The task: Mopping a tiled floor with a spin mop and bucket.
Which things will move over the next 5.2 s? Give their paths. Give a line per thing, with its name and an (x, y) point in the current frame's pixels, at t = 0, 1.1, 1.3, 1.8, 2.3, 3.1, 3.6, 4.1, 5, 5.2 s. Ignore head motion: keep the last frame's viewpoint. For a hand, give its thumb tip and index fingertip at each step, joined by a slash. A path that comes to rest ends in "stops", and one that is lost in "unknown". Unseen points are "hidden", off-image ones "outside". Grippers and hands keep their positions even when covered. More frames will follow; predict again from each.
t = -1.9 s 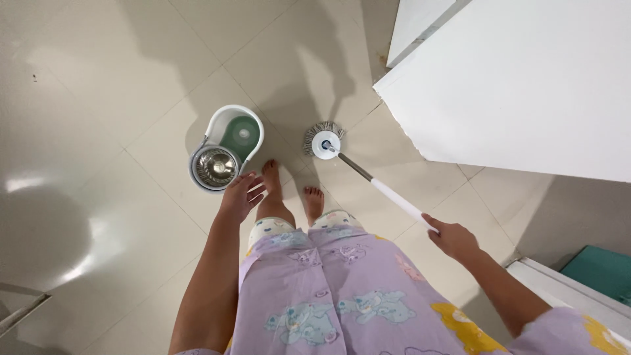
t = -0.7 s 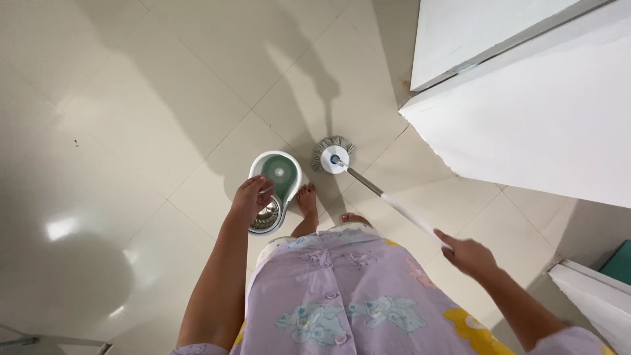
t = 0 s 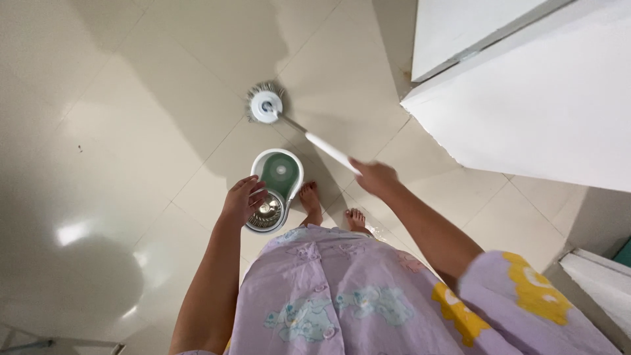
spin mop with white and steel handle: (307, 134) (312, 127) (342, 151) (419, 223) (368, 175) (406, 186) (329, 108) (381, 170) (400, 197) (398, 193)
left hand: (253, 180)/(257, 177) (266, 198)/(270, 194) (277, 207)/(280, 204) (317, 218)/(318, 214) (305, 225)/(306, 219) (311, 220)/(312, 214) (273, 211)/(276, 205) (260, 186)/(263, 184) (274, 168)/(277, 167) (286, 166)/(288, 165)
right hand: (357, 177)/(350, 159) (351, 166)/(346, 151) (393, 195)/(383, 177) (477, 280)/(471, 261) (409, 213)/(403, 197) (456, 228)/(448, 213) (370, 138)/(364, 125) (439, 222)/(434, 206) (432, 269)/(438, 254) (414, 257)/(421, 246)

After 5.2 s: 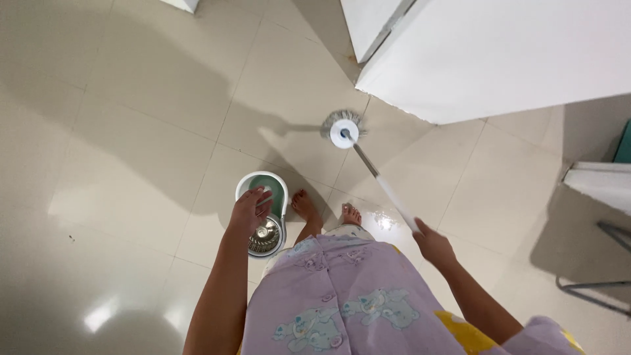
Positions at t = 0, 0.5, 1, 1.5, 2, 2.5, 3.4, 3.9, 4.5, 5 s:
spin mop with white and steel handle: (378, 176) (367, 149) (355, 248) (344, 215) (346, 153) (348, 202) (324, 201) (336, 129) (337, 115) (338, 154)
left hand: (260, 190)/(263, 188) (264, 209)/(267, 206) (259, 249)/(264, 244) (255, 241)/(257, 236) (223, 215)/(229, 210) (224, 172)/(228, 171) (203, 167)/(209, 166) (205, 160)/(211, 158) (209, 160)/(215, 159) (223, 161)/(229, 160)
right hand: (413, 231)/(417, 217) (391, 196)/(396, 181) (371, 317)/(377, 294) (348, 269)/(357, 252) (349, 197)/(358, 182) (357, 262)/(363, 249) (329, 266)/(340, 242) (346, 186)/(355, 167) (346, 169)/(355, 153) (357, 218)/(363, 200)

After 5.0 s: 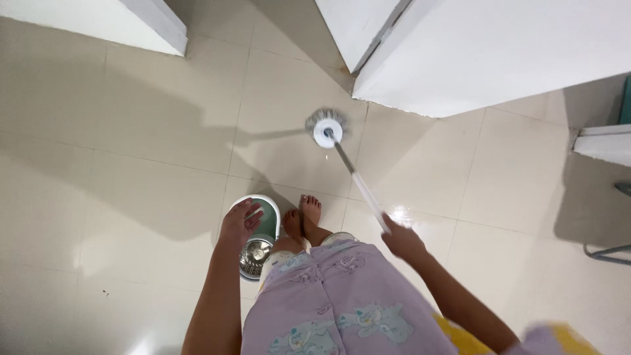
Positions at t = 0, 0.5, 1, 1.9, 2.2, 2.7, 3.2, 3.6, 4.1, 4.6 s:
spin mop with white and steel handle: (354, 174) (334, 106) (341, 187) (276, 203) (280, 212) (245, 192) (284, 228) (237, 166) (292, 233) (238, 136)
left hand: (247, 203)/(251, 200) (241, 204)/(245, 200) (230, 201)/(235, 197) (158, 197)/(167, 193) (162, 193)/(170, 189) (163, 198)/(171, 195) (169, 191)/(176, 187) (157, 197)/(166, 195) (151, 188)/(160, 186) (143, 190)/(152, 188)
right hand: (385, 234)/(387, 213) (359, 154)/(364, 133) (393, 251)/(385, 224) (329, 253)/(326, 235) (330, 267)/(327, 249) (290, 240)/(289, 224) (319, 289)/(321, 271) (266, 214)/(269, 198) (324, 301)/(325, 283) (260, 183)/(261, 168)

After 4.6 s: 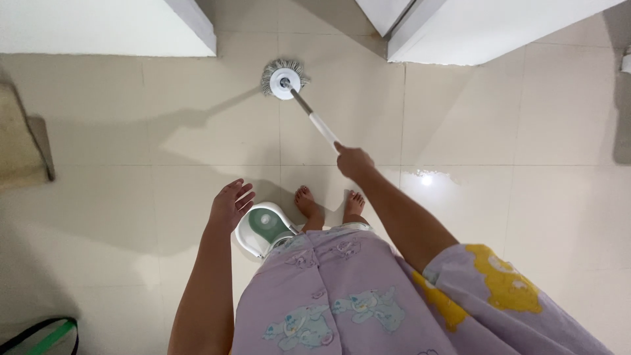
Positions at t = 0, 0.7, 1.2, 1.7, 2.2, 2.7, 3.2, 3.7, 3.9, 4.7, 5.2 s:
spin mop with white and steel handle: (311, 114) (354, 184) (308, 123) (346, 164) (306, 79) (364, 169) (331, 65) (381, 179) (375, 162) (414, 171) (415, 96)
left hand: (238, 183)/(242, 181) (244, 176)/(248, 174) (232, 191)/(236, 187) (235, 189)/(240, 186) (231, 198)/(235, 194) (240, 183)/(244, 180) (240, 188)/(244, 185) (249, 182)/(253, 180) (253, 182)/(256, 179) (287, 178)/(289, 176) (303, 174)/(304, 172)
right hand: (341, 156)/(337, 142) (398, 240)/(390, 221) (347, 168)/(343, 151) (384, 219)/(382, 200) (337, 121)/(335, 106) (404, 224)/(404, 206) (358, 104)/(358, 88) (416, 236)/(417, 218) (400, 215)/(403, 201) (447, 226)/(447, 211) (442, 139)/(442, 129)

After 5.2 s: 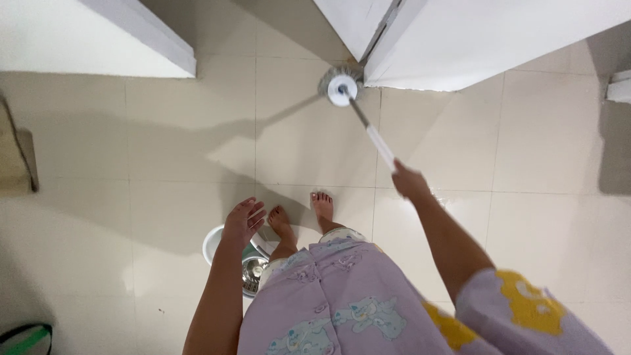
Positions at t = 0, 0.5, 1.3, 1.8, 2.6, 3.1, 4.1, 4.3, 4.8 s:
spin mop with white and steel handle: (369, 127) (392, 204) (364, 132) (346, 200) (304, 220) (250, 182) (251, 92) (245, 90) (264, 162)
left hand: (251, 202)/(255, 199) (259, 206)/(262, 203) (253, 215)/(256, 210) (226, 225)/(230, 221) (161, 236)/(170, 230) (143, 232)/(161, 228) (130, 222)/(151, 218) (127, 213)/(149, 207) (127, 204)/(148, 200)
right hand: (393, 171)/(396, 160) (431, 268)/(430, 249) (388, 178)/(390, 161) (403, 247)/(395, 228) (354, 271)/(350, 253) (287, 222)/(289, 204) (280, 127)/(284, 112) (274, 132)/(278, 116) (305, 207)/(303, 188)

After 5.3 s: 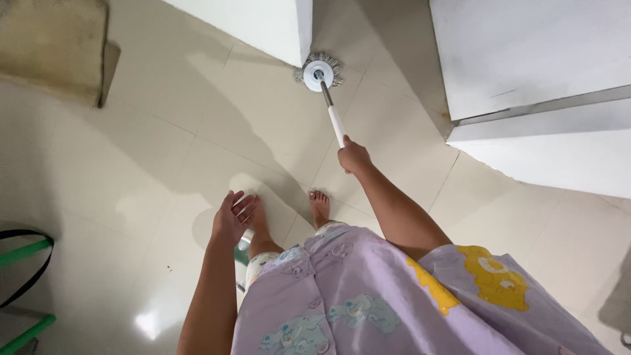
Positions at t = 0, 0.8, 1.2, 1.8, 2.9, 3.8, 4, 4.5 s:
spin mop with white and steel handle: (331, 106) (323, 137) (318, 106) (300, 133) (323, 109) (330, 150) (342, 107) (318, 200)
left hand: (230, 193)/(243, 193) (161, 168)/(176, 171) (150, 170)/(165, 174) (162, 159)/(174, 162) (163, 162)/(175, 163) (180, 163)/(191, 165) (174, 171)/(187, 172) (185, 174)/(198, 174)
right hand: (344, 151)/(348, 135) (329, 188)/(339, 174) (319, 152)/(332, 140) (300, 185)/(313, 172) (323, 158)/(335, 146) (334, 196)/(330, 202) (338, 150)/(349, 142) (322, 269)/(331, 248)

